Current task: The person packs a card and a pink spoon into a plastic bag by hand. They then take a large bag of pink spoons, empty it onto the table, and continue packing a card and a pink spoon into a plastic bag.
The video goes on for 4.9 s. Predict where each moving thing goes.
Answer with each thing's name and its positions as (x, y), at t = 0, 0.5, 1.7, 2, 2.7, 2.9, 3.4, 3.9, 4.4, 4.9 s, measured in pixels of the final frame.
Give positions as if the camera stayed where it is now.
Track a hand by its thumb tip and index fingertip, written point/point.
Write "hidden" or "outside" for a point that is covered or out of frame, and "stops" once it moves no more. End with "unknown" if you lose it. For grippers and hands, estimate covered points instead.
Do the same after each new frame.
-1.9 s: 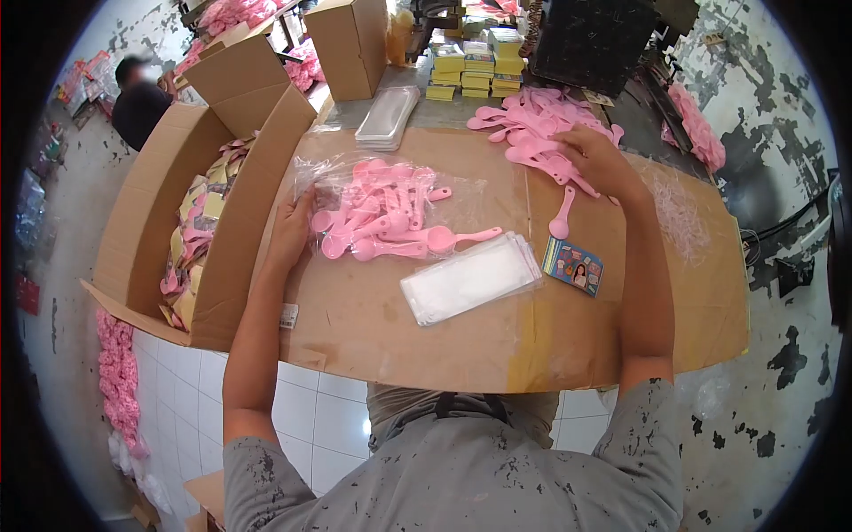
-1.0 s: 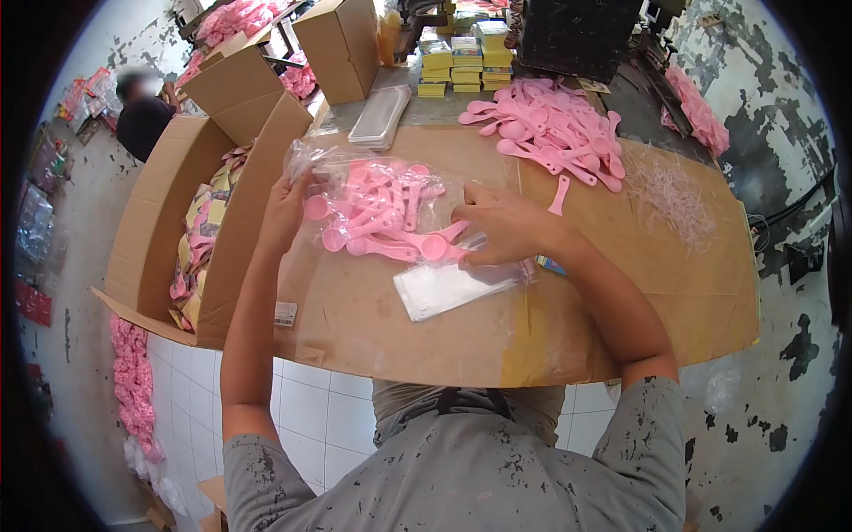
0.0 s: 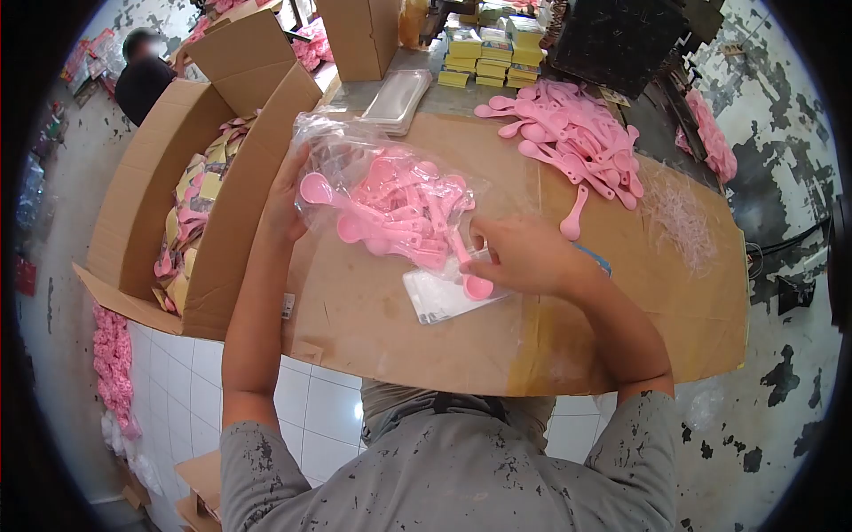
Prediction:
bunch of pink plastic spoons: hidden hidden hidden hidden (457, 200) (448, 198) (514, 173) hidden hidden hidden
right hand: (478, 265)/(486, 245) (497, 232)/(479, 205) (478, 221)/(476, 205) (498, 212)/(499, 196) (469, 217)/(470, 195) (460, 213)/(457, 193) (538, 178)/(535, 164) (454, 255)/(448, 232) (520, 185)/(510, 169) (446, 225)/(440, 211)

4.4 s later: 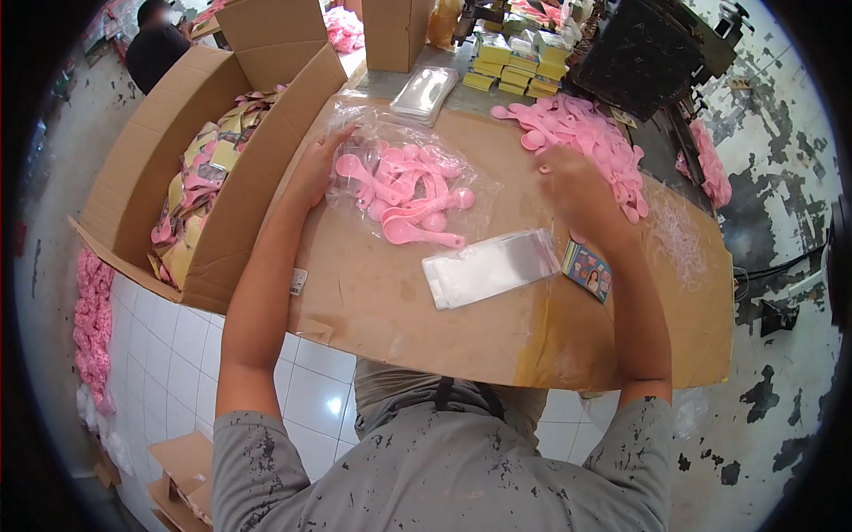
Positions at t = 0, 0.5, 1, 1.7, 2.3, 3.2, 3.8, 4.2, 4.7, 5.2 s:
large clear plastic bag: (409, 180) (404, 178) (406, 178) (409, 179) (411, 179) (410, 179) (419, 172) stops
bunch of pink plastic spoons: hidden hidden (444, 201) (534, 173) hidden hidden hidden hidden hidden hidden
left hand: (349, 125)/(356, 130) (351, 125)/(360, 131) (351, 124)/(359, 132) (350, 125)/(359, 132) (351, 127)/(359, 132) (356, 127)/(365, 132) (347, 118)/(360, 120) (344, 137)/(359, 106) (348, 130)/(356, 107) (345, 123)/(352, 112)
right hand: (545, 186)/(537, 170) (470, 216)/(466, 201) (486, 211)/(480, 198) (579, 181)/(574, 168) (511, 243)/(502, 221) (566, 167)/(561, 148) (495, 194)/(493, 181) (568, 171)/(567, 154) (468, 222)/(455, 197) (585, 195)/(578, 178)

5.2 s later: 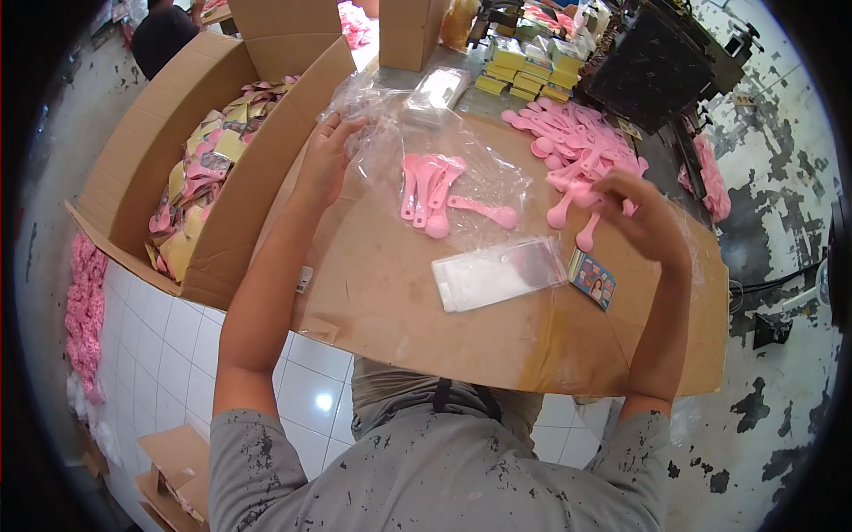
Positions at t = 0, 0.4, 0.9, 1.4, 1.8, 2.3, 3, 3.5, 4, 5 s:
pair of pink plastic spoons: (417, 186) (417, 186) (417, 186) (417, 186) (417, 186) (417, 186) (417, 186) (426, 222) (530, 429) hidden
left hand: (361, 119)/(368, 108) (372, 123)/(368, 105) (391, 137)/(377, 108) (391, 135)/(377, 110) (384, 133)/(374, 110) (387, 137)/(379, 110) (389, 138)/(378, 110) (379, 141)/(370, 110) stops
right hand: (598, 206)/(593, 189) (510, 228)/(496, 205) (468, 208)/(443, 183) (546, 239)/(529, 222) (561, 220)/(546, 197) (468, 226)/(453, 201) (537, 241)/(517, 224) (454, 212)/(438, 186) (542, 442)/(536, 440) (553, 280)/(558, 274)

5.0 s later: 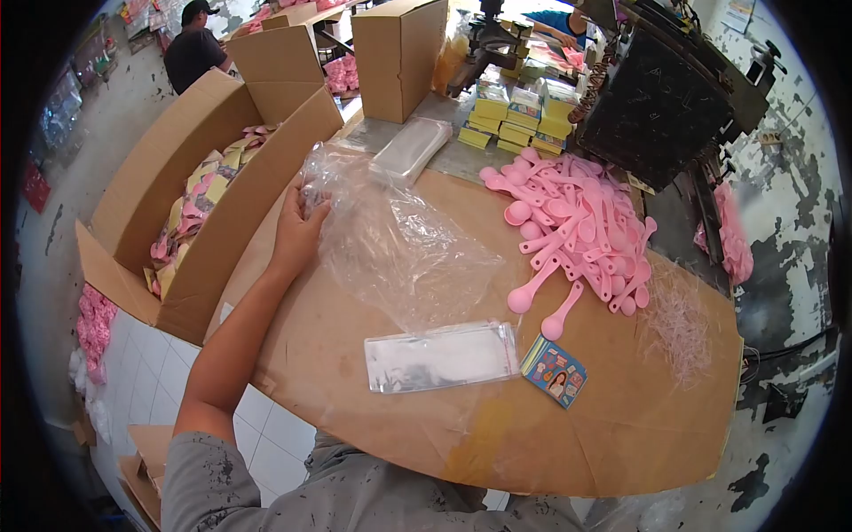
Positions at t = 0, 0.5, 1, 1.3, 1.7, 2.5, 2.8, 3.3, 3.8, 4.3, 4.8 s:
large clear plastic bag: (393, 242) (396, 241) (396, 241) (395, 241) (396, 240) (396, 236) (406, 244) (504, 465) (437, 465) (469, 460) (485, 474)
left hand: (327, 203)/(317, 176) (328, 203)/(318, 178) (327, 205)/(317, 178) (329, 204)/(318, 179) (328, 206)/(318, 179) (332, 211)/(302, 163) (339, 228)/(331, 211) (381, 429)/(384, 397) (358, 454)/(358, 409) (467, 497)/(459, 461) (465, 468)/(465, 457)
right hand: (535, 354)/(543, 346) (533, 348)/(543, 340) (534, 343)/(545, 334) (534, 340)/(546, 330) (533, 339)/(545, 328) (526, 400)/(540, 384) (492, 467)/(505, 449) (383, 497)/(450, 472) (447, 498)/(453, 487) (445, 474)/(480, 463) (455, 516)/(489, 505)

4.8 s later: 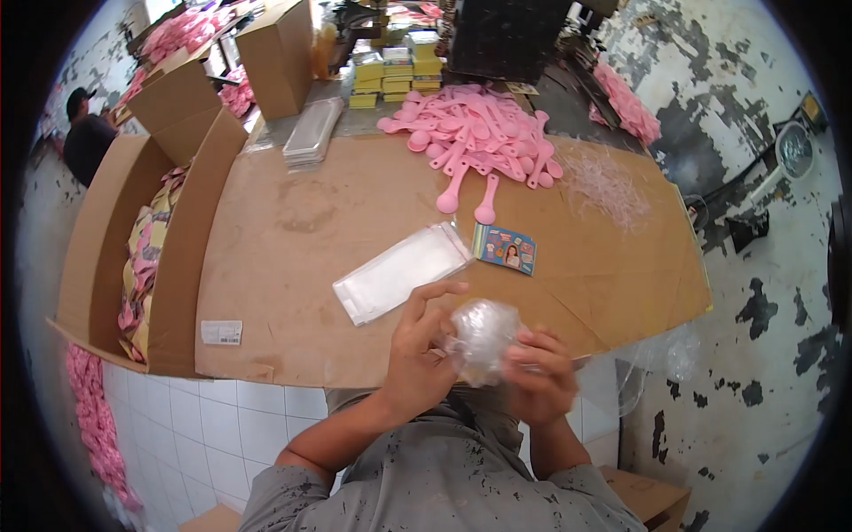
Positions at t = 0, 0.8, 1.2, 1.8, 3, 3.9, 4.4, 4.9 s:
large clear plastic bag: (483, 338) (730, 357) (684, 344) hidden hidden hidden hidden hidden
small clear plastic bag: (402, 271) (402, 271) (402, 271) (402, 271) (402, 271) (398, 251) (405, 275) (411, 276)
blue picture card with yellow back: (507, 250) (507, 250) (507, 250) (507, 250) (507, 250) (467, 225) (452, 250) (443, 257)
left hand: (464, 344)/(457, 326) (680, 386)/(667, 380) (664, 352)/(655, 352) (666, 363)/(665, 356) (470, 306)/(465, 279) (401, 229)/(398, 210) (422, 248)/(418, 221) (430, 260)/(430, 228)
right hand: (482, 398)/(503, 361) (724, 360)/(734, 360) (683, 350)/(691, 341) (637, 344)/(637, 333) (620, 304)/(623, 286) (472, 211)/(461, 199) (463, 239)/(446, 223) (449, 236)/(448, 206)

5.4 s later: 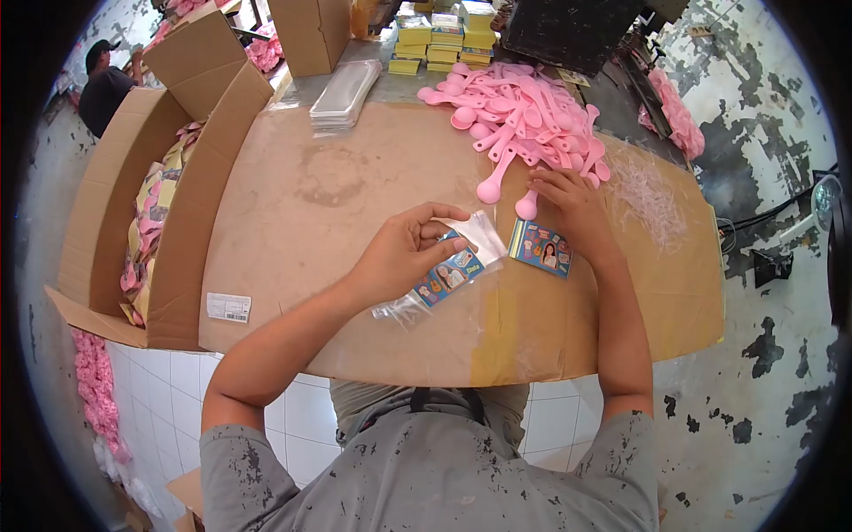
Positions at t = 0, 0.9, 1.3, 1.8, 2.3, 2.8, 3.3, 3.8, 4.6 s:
small clear plastic bag: (450, 270) (448, 278) (460, 300) (479, 277) (450, 298) (443, 313) (452, 275) (455, 266) (471, 259)
blue picture card with yellow back: (447, 273) (445, 288) (455, 313) (483, 286) (451, 307) (444, 319) (454, 278) (457, 266) (471, 260)
pink plastic spoon: (530, 201) (493, 262) (453, 301) (497, 256) (472, 260) (418, 342) (430, 319) (441, 296) (457, 295)
left hand: (462, 244)/(466, 219) (469, 262)/(478, 239) (469, 274)/(488, 250) (467, 279)/(491, 239) (460, 257)/(469, 232) (469, 273)/(475, 234) (463, 241)/(469, 223) (458, 237)/(464, 228) (452, 232)/(454, 222)
right hand: (546, 198)/(538, 185) (530, 248)/(513, 235) (513, 261)/(488, 219) (501, 237)/(501, 226) (480, 232)/(485, 217) (523, 210)/(532, 194) (687, 232)/(697, 202) (480, 246)/(471, 226) (500, 230)/(493, 224)

